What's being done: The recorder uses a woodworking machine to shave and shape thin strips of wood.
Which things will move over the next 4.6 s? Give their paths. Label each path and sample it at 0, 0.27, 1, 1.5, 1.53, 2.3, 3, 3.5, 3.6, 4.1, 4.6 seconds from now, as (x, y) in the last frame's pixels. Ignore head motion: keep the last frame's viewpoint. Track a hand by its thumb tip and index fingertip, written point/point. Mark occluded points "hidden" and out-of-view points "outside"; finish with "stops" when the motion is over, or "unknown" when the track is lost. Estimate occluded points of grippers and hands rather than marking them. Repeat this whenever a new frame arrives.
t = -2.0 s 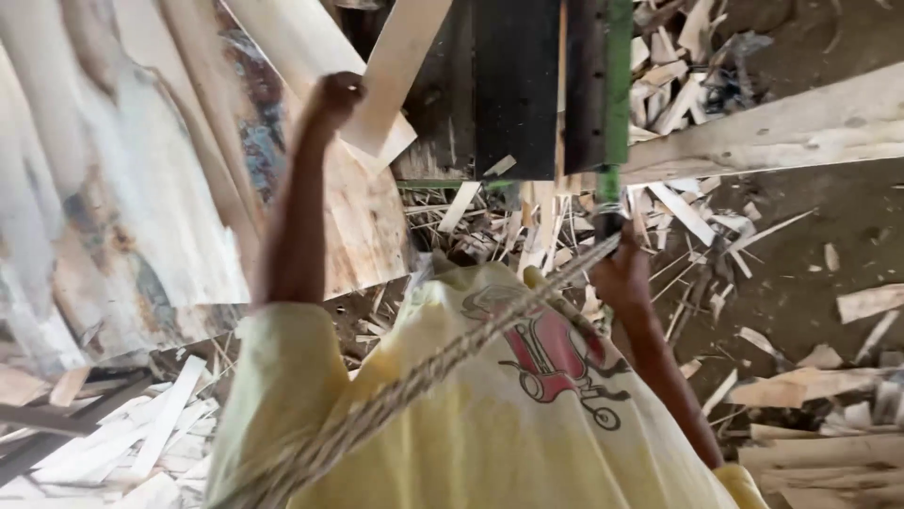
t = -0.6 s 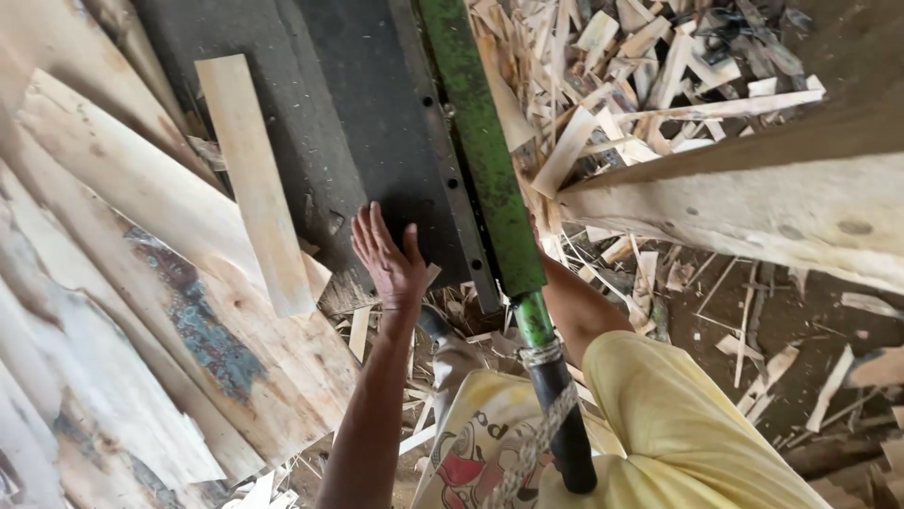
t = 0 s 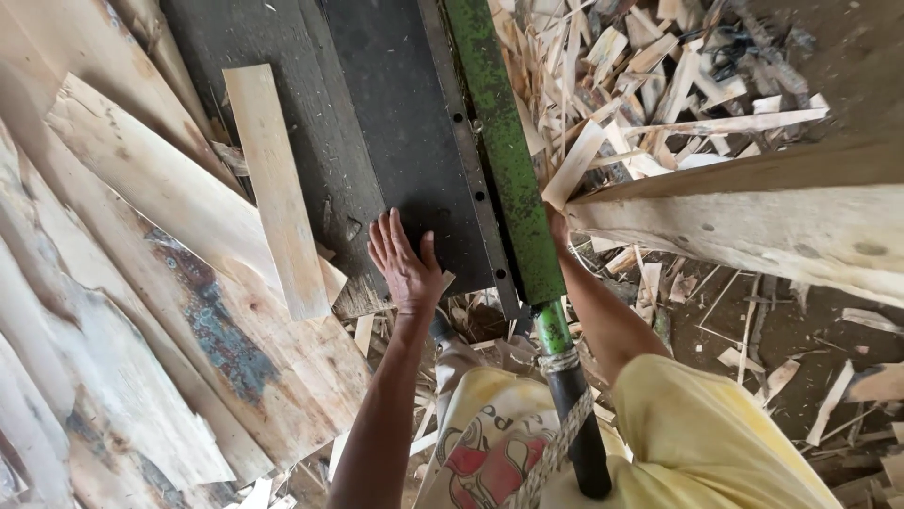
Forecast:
green cutter blade lever: (501, 156) (501, 156) (501, 156) (501, 156) (519, 174) (540, 206) (530, 187) (531, 228) (527, 229) (549, 254) (546, 239)
thin knotted wood strip: hidden (532, 105) (563, 70) (324, 159) (323, 167) (395, 178) (364, 155) (356, 168) (345, 172) (437, 187) (474, 156)
left hand: (429, 233)/(391, 212) (433, 233)/(398, 210) (489, 182)/(452, 93) (314, 273)/(304, 258) (309, 283)/(300, 269) (324, 191)/(323, 183) (344, 205)/(336, 191) (366, 244)/(329, 220) (350, 234)/(340, 226) (439, 205)/(410, 172) (472, 169)/(431, 128)
right hand: (539, 216)/(542, 208) (550, 245)/(547, 239) (615, 271)/(600, 241) (586, 379)/(589, 322) (584, 395)/(585, 333) (579, 377)/(587, 338) (562, 356)/(574, 332) (557, 391)/(577, 370) (560, 393)/(580, 368) (579, 402)/(587, 357) (579, 381)/(591, 335)

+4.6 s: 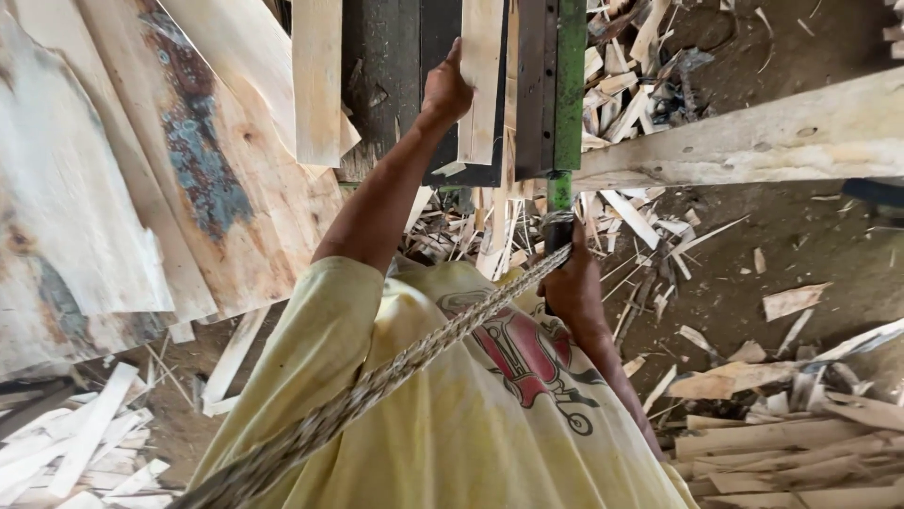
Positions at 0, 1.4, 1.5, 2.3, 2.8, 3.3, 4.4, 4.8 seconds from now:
green cutter blade lever: (565, 96) (529, 105) (518, 102) (462, 77) (469, 89) stops
thin pale wood strip: (316, 78) (316, 78) (316, 78) (208, 38) (284, 155) (141, 242) hidden hidden
thin knotted wood strip: (482, 73) (485, 74) (464, 73) (262, 8) (324, 112) (241, 132) hidden hidden
narrow veneer piece with yellow stain: (247, 57) (247, 57) (247, 57) (247, 57) (247, 57) (247, 57) (247, 57) (206, 43)
left hand: (476, 85)/(455, 31) (461, 86)/(446, 37) (444, 87)/(429, 49) (298, 116)/(250, 88) (326, 180)/(330, 178) (339, 290)/(319, 259) (42, 345)/(50, 324) (198, 281)/(206, 255)
right hand: (536, 253)/(555, 218) (513, 259)/(523, 238) (513, 266)/(522, 240) (496, 263)/(509, 235) (482, 265)/(478, 239) (342, 302)/(335, 282) (245, 231)/(243, 194) (305, 154)/(336, 97)

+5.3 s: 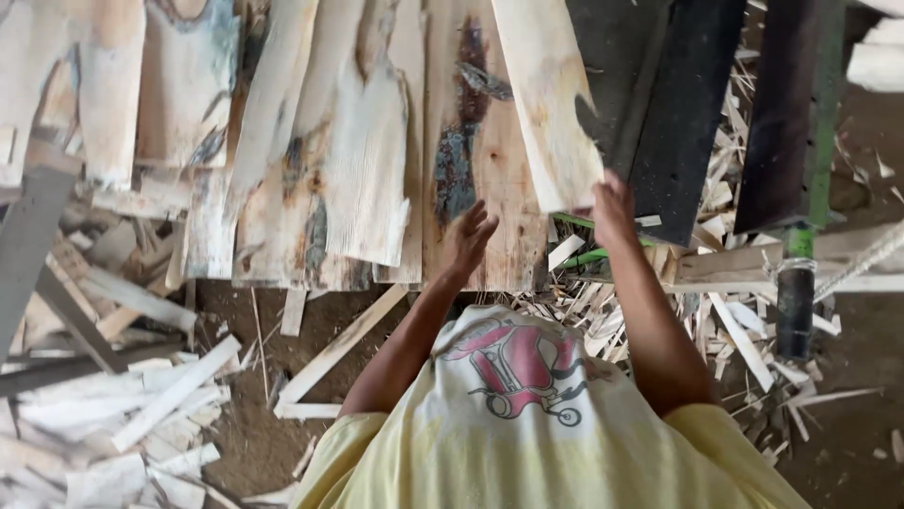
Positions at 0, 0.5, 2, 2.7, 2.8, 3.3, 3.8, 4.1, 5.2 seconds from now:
green cutter blade lever: (808, 127) (808, 127) (808, 127) (791, 150) (778, 148) (729, 162) (711, 183) (704, 176) (751, 119)
narrow veneer piece with yellow stain: (548, 96) (602, 152) (653, 179) (668, 158) (667, 155) (652, 166) (658, 174) (649, 165) (545, 140)
left hand: (497, 222)/(487, 207) (563, 225)/(560, 196) (602, 217)/(587, 188) (617, 192)/(623, 149) (618, 180)/(630, 139) (616, 180)/(625, 145) (625, 178)/(636, 138) (621, 186)/(628, 144) (534, 205)/(527, 192)
right hand: (594, 187)/(594, 173) (594, 268)/(601, 251) (616, 282)/(617, 288) (712, 291)/(729, 261) (708, 294)/(726, 266) (674, 292)/(706, 262) (676, 300)/(679, 288) (646, 310)/(671, 295) (693, 287)/(691, 272)

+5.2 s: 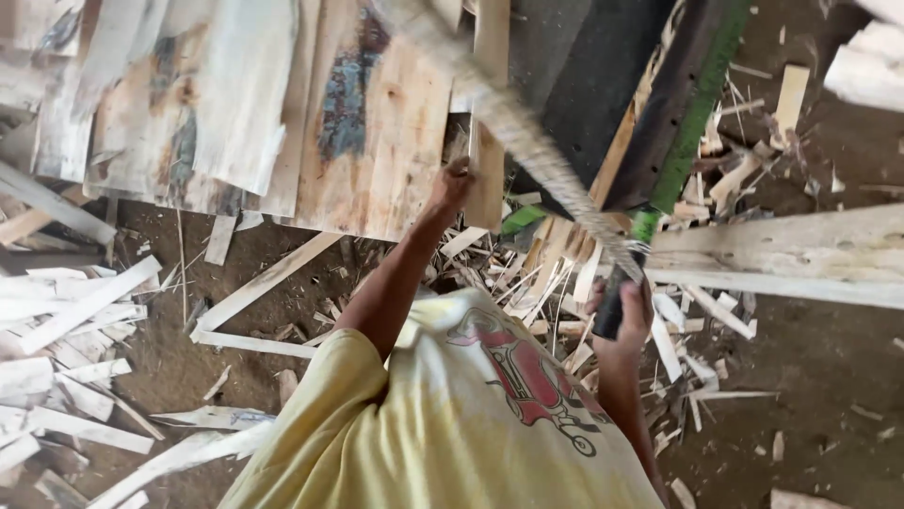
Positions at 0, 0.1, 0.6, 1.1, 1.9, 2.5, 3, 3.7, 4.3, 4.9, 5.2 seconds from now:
green cutter blade lever: (692, 120) (698, 97) hidden hidden hidden hidden hidden hidden hidden hidden hidden
narrow veneer piece with yellow stain: (489, 106) (476, 100) (234, 130) hidden hidden hidden hidden hidden hidden hidden hidden
ragged forked whitish veneer sheet: (226, 78) (226, 78) (226, 78) (226, 78) (253, 43) (243, 51) (269, 43) (255, 18) (284, 84) (294, 74) (247, 58)
left hand: (475, 176)/(471, 161) (466, 177)/(461, 161) (299, 209)/(288, 192) (31, 87)/outside (195, 146)/(183, 138) (141, 133)/(143, 120) (184, 145)/(188, 132) (221, 144)/(226, 127) (193, 140)/(206, 124) (212, 118)/(213, 105) (147, 117)/(159, 99)
right hand: (602, 287)/(607, 271) (613, 289)/(602, 266) (402, 233)/(402, 219) (355, 234)/(361, 214) (329, 235)/(344, 214) (344, 211)/(391, 194) (344, 200)/(377, 186) (323, 176)/(336, 159) (349, 199)/(363, 183) (338, 229)/(373, 210) (325, 210)/(356, 189)

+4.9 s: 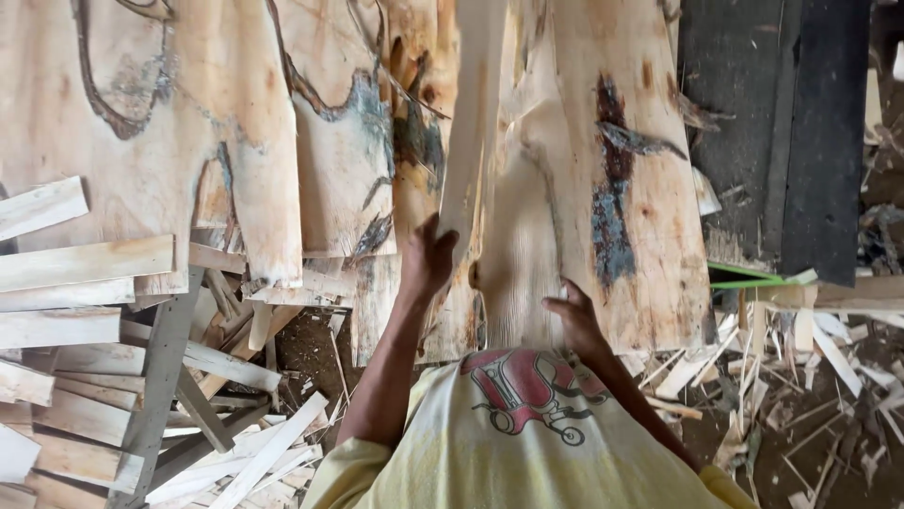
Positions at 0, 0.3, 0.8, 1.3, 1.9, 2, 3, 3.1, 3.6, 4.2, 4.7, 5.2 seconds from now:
ragged forked whitish veneer sheet: (501, 177) (475, 175) (347, 156) (316, 167) stops
veneer sheet with dark arched bark hole: (540, 120) (540, 120) (540, 120) (517, 187) (527, 170) (531, 164) (545, 196) stops
wide veneer sheet with blue and maroon stain: (633, 177) (633, 177) (633, 177) (633, 177) (633, 177) (633, 177) (604, 194) (603, 188) (646, 197) (640, 178) (663, 188) (650, 190)
left hand: (445, 235)/(440, 224) (425, 248)/(425, 231) (314, 256)/(311, 252) (416, 268)/(399, 244) (475, 348)/(449, 292) (477, 357)/(455, 298) (427, 324)/(429, 301) (425, 323)/(427, 300) (428, 340)/(426, 308) (472, 339)/(473, 304) (600, 263)/(563, 230) (574, 293)/(557, 257)
right hand: (545, 301)/(561, 275) (533, 287)/(544, 261) (541, 273)/(557, 246) (556, 275)/(579, 249) (558, 249)/(562, 248) (556, 244)/(559, 242) (638, 267)/(683, 260) (641, 266)/(682, 254) (698, 257)/(702, 243) (684, 265)/(698, 251) (714, 254)/(709, 247) (616, 304)/(613, 290)

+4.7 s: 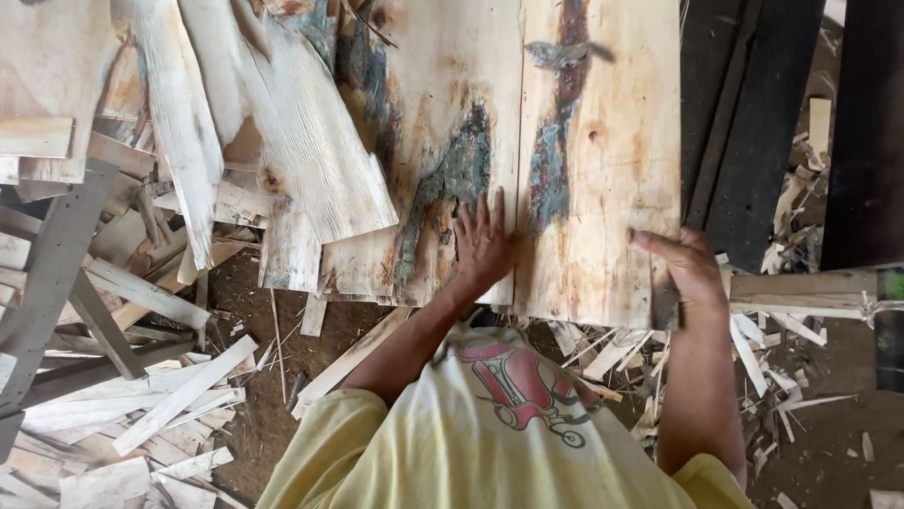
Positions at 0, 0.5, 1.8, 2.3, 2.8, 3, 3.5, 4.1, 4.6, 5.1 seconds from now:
ragged forked whitish veneer sheet: (268, 113) (268, 113) (268, 113) (268, 113) (268, 113) (268, 113) (199, 158) (5, 141) (204, 98) (125, 65)
veneer sheet with dark arched bark hole: (452, 141) (452, 141) (385, 128) (486, 129) stops
wide veneer sheet with blue and maroon stain: (596, 156) (580, 147) stops
left hand: (527, 231)/(498, 190) (497, 259)/(487, 218) (363, 180)/(359, 199) (390, 257)/(356, 233) (350, 279)/(339, 281) (344, 282)/(337, 282) (247, 261)/(250, 254) (254, 233)/(260, 228) (286, 202)/(287, 195) (317, 198)/(310, 170)
right hand: (637, 240)/(636, 233) (540, 279)/(542, 265) (547, 297)/(590, 273) (551, 264)/(553, 253) (561, 246)/(571, 232) (550, 234)/(563, 215) (448, 211)/(462, 178) (363, 233)/(380, 221) (457, 214)/(495, 225) (312, 151)/(327, 122)

